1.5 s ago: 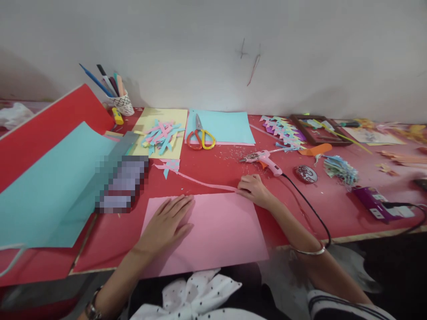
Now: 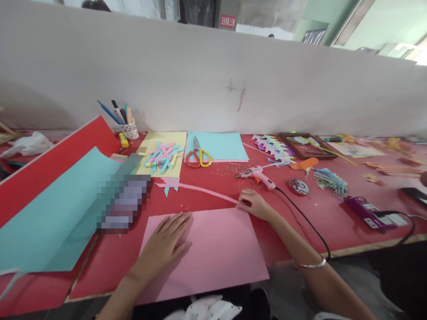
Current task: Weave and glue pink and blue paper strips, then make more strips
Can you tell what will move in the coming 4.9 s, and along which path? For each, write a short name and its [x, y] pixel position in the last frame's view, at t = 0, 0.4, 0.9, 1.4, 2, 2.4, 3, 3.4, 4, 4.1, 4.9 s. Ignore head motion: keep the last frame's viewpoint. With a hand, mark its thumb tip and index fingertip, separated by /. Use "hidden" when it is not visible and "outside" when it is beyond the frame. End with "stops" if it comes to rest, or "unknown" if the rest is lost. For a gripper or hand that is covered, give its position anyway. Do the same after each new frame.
long pink paper strip: [211, 192] [211, 191] [215, 180] [221, 109] [202, 167] [199, 156] [216, 159] stops
pink paper sheet: [203, 250] [203, 250] [203, 250] [203, 250] [203, 250] [203, 250] [203, 250] [203, 250] [213, 216] [218, 197] [210, 217]
left hand: [187, 240]/[192, 218] [188, 241]/[192, 218] [187, 240]/[194, 218] [186, 240]/[193, 218] [186, 240]/[192, 218] [186, 239]/[193, 218] [185, 240]/[193, 218] [186, 239]/[194, 219] [207, 257]/[214, 238] [222, 265]/[227, 238] [183, 248]/[198, 238]
right hand: [236, 204]/[244, 208] [237, 199]/[244, 206] [246, 191]/[252, 203] [228, 114]/[223, 118] [198, 160]/[199, 160] [199, 152]/[201, 144] [215, 135]/[225, 121] [211, 225]/[204, 196] [238, 209]/[238, 211] [242, 211]/[247, 212] [218, 257]/[216, 245]

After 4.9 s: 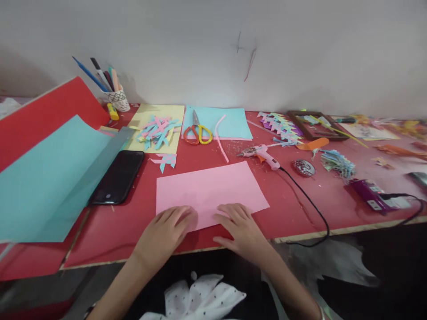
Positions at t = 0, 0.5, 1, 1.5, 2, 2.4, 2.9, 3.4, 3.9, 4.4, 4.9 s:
pink paper sheet: [209, 196] [207, 191] [207, 191] [205, 192] [205, 192] [204, 192] [204, 192] [205, 192] [205, 192] [201, 194] [200, 193]
left hand: [180, 224]/[195, 215] [190, 220]/[193, 217] [183, 211]/[175, 218] [179, 207]/[171, 218] [161, 214]/[154, 225] [205, 236]/[209, 215] [197, 243]/[197, 218] [196, 244]/[195, 216] [179, 251]/[180, 221] [176, 224]/[181, 220] [166, 215]/[159, 228]
right hand: [216, 233]/[214, 222] [213, 217]/[211, 220] [208, 206]/[214, 209] [209, 202]/[215, 209] [207, 202]/[214, 209] [204, 208]/[213, 209] [206, 204]/[213, 209] [207, 201]/[214, 207] [206, 202]/[214, 207] [200, 216]/[204, 220] [191, 210]/[200, 213]

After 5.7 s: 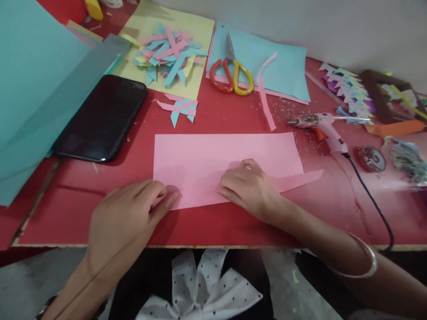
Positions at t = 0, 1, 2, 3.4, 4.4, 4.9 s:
pink paper sheet: [227, 168] [228, 168] [227, 166] [229, 168] [217, 174] [220, 174]
left hand: [173, 192]/[159, 206] [217, 242]/[218, 203] [262, 249]/[254, 199] [168, 257]/[179, 213] [245, 192]/[236, 196] [255, 206]/[249, 197]
right hand: [216, 185]/[226, 194] [249, 187]/[258, 196] [271, 186]/[278, 193] [288, 180]/[298, 192] [294, 197]/[295, 206] [296, 202]/[286, 206]

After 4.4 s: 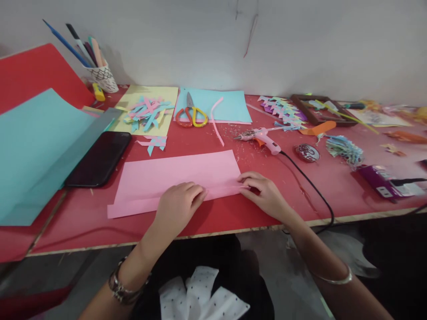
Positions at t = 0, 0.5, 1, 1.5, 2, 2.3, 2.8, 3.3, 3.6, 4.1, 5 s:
left hand: [203, 192]/[200, 198] [210, 200]/[209, 196] [202, 190]/[198, 199] [194, 191]/[192, 198] [187, 190]/[184, 200] [186, 192]/[176, 204] [173, 194]/[172, 203] [178, 195]/[176, 201] [172, 200]/[170, 200] [135, 207]/[136, 207] [177, 235]/[179, 207]
right hand: [240, 188]/[245, 196] [240, 191]/[235, 196] [236, 185]/[243, 194] [236, 182]/[241, 193] [236, 181]/[240, 193] [236, 181]/[240, 193] [237, 181]/[237, 188] [183, 199]/[192, 197] [187, 197]/[193, 197] [191, 197]/[196, 197] [192, 198]/[196, 196]

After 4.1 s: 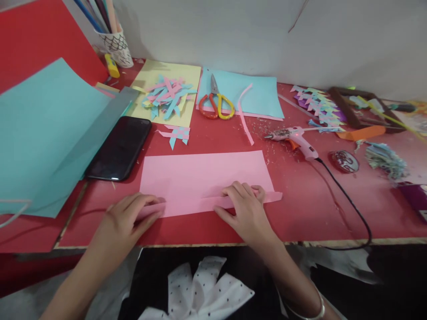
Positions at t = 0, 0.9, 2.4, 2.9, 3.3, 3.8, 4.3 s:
pink paper sheet: [206, 182] [206, 182] [204, 184] [206, 180] [208, 184] [205, 192] [190, 189]
left hand: [161, 210]/[159, 206] [204, 242]/[204, 211] [193, 242]/[196, 213] [202, 203]/[207, 198] [210, 198]/[205, 204] [207, 198]/[200, 210] [189, 195]/[187, 202]
right hand: [217, 201]/[221, 200] [218, 203]/[221, 200] [287, 198]/[280, 195] [236, 197]/[231, 201] [223, 197]/[223, 201] [236, 197]/[235, 205] [290, 182]/[286, 192]

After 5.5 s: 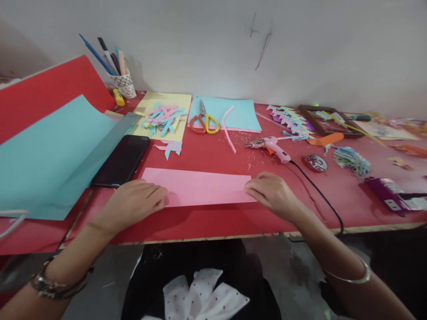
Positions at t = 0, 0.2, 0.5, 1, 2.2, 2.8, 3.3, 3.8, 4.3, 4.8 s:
pink paper sheet: [199, 188] [206, 188] [203, 184] [205, 181] [202, 186] [200, 188] [209, 189] stops
left hand: [164, 194]/[161, 201] [138, 188]/[132, 203] [157, 190]/[157, 186] [191, 200]/[190, 205] [183, 198]/[180, 203] [205, 196]/[200, 198] [155, 202]/[165, 203] [180, 211]/[191, 210] [168, 213]/[167, 213] [169, 213]/[174, 203]
right hand: [246, 189]/[246, 195] [257, 190]/[254, 196] [254, 189]/[250, 196] [203, 201]/[205, 202] [272, 181]/[266, 184] [214, 195]/[219, 202] [223, 195]/[231, 204] [212, 209]/[212, 210] [200, 207]/[206, 208] [221, 196]/[225, 198]

